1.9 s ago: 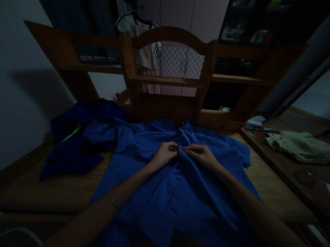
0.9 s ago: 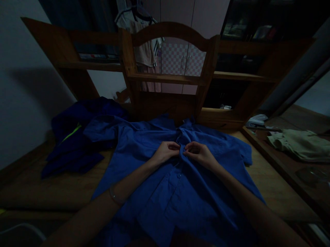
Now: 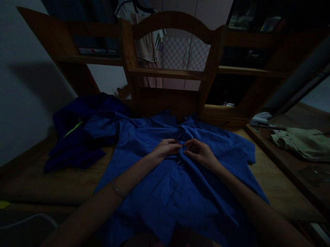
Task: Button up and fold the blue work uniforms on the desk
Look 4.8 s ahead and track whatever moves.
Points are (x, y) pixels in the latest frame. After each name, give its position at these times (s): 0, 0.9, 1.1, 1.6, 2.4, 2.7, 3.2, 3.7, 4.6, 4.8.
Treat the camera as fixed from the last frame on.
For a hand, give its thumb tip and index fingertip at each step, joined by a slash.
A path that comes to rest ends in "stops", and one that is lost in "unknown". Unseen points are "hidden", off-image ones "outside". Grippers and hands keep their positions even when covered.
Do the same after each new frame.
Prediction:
left hand: (185, 146)/(181, 145) (190, 152)/(188, 142) (189, 151)/(188, 142) (187, 147)/(188, 145) (188, 146)/(185, 145) (187, 146)/(186, 146) (189, 147)/(188, 148) stops
right hand: (186, 152)/(185, 146) (191, 147)/(191, 150) (191, 145)/(191, 149) (191, 146)/(191, 149) (191, 149)/(190, 149) (191, 148)/(190, 149) (191, 148)/(190, 149) (191, 148)/(190, 150) (192, 145)/(191, 148) (192, 145)/(192, 148)

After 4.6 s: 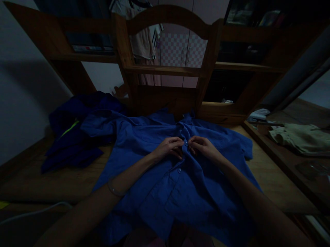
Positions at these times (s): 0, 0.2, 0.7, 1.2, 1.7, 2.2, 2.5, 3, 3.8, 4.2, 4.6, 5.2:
blue short-sleeved work shirt: (178, 169) (178, 169) (176, 169) (174, 174) (173, 175) (172, 175) (172, 177) (171, 175) (178, 165) (179, 169) stops
left hand: (185, 143)/(185, 145) (186, 145)/(186, 144) (184, 163)/(192, 146) (182, 168)/(180, 168) (176, 176)/(175, 173) (178, 162)/(181, 160) (179, 169)/(184, 163) (174, 135)/(172, 133) (176, 141)/(176, 138) (177, 146)/(179, 142) (185, 139)/(185, 136) (182, 141)/(180, 138)
right hand: (189, 143)/(189, 145) (190, 142)/(190, 145) (201, 149)/(196, 146) (195, 180)/(189, 171) (191, 180)/(187, 172) (188, 178)/(189, 165) (204, 172)/(200, 163) (212, 137)/(207, 134) (181, 141)/(178, 139) (181, 141)/(181, 142) (185, 140)/(186, 137) (183, 143)/(184, 140)

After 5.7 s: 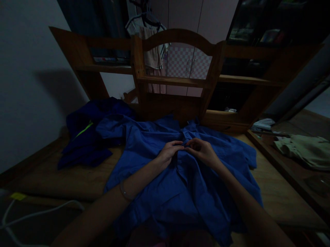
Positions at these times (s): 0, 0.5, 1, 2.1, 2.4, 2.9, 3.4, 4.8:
left hand: (186, 148)/(184, 143) (186, 147)/(183, 142) (186, 147)/(183, 142) (188, 147)/(185, 141) (188, 148)/(188, 142) (187, 143)/(186, 143) (188, 152)/(189, 141) (191, 153)/(192, 138)
right hand: (187, 149)/(187, 145) (188, 149)/(189, 144) (188, 149)/(189, 145) (190, 146)/(191, 146) (192, 145)/(191, 147) (191, 144)/(191, 147) (194, 141)/(194, 142) (204, 137)/(203, 135)

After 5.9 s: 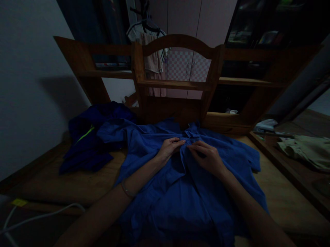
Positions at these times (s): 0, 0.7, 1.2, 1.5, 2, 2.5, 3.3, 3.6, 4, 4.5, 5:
left hand: (187, 142)/(183, 142) (187, 146)/(185, 140) (185, 145)/(186, 140) (186, 145)/(187, 140) (183, 147)/(193, 145) (185, 141)/(187, 140) (188, 146)/(187, 139) (189, 147)/(189, 141) (190, 150)/(190, 143) (190, 150)/(189, 143) (188, 144)/(186, 151)
right hand: (192, 150)/(186, 147) (193, 148)/(188, 146) (188, 152)/(185, 146) (189, 151)/(188, 142) (203, 140)/(198, 139) (194, 148)/(190, 145) (194, 146)/(192, 145) (192, 149)/(193, 147) (194, 144)/(193, 146) (192, 148)/(193, 150) (191, 151)/(192, 150)

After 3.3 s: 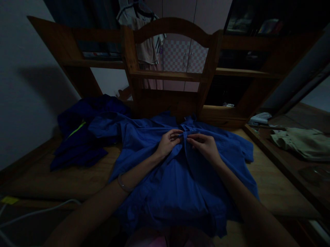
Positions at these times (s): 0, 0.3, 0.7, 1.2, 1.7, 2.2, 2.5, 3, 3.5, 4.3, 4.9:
left hand: (184, 139)/(183, 133) (185, 140)/(184, 135) (186, 143)/(186, 137) (186, 143)/(185, 136) (184, 137)/(181, 144) (185, 142)/(183, 142) (183, 142)/(182, 141) (182, 142)/(183, 137) (187, 147)/(191, 135) (184, 142)/(188, 136) (186, 144)/(187, 137)
right hand: (189, 139)/(188, 138) (187, 141)/(189, 140) (190, 137)/(188, 139) (188, 141)/(188, 143) (187, 143)/(188, 143) (185, 146)/(185, 143) (185, 146)/(185, 144) (186, 144)/(185, 144) (189, 142)/(188, 142) stops

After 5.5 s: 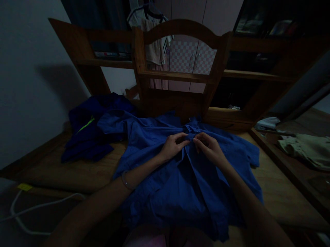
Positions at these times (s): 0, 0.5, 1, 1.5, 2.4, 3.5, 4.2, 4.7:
right hand: (196, 140)/(195, 141) (195, 141)/(194, 142) (195, 141)/(194, 142) (195, 140)/(195, 141) (196, 139)/(196, 137) (196, 139)/(195, 138) (205, 134)/(203, 139) (202, 135)/(198, 139)

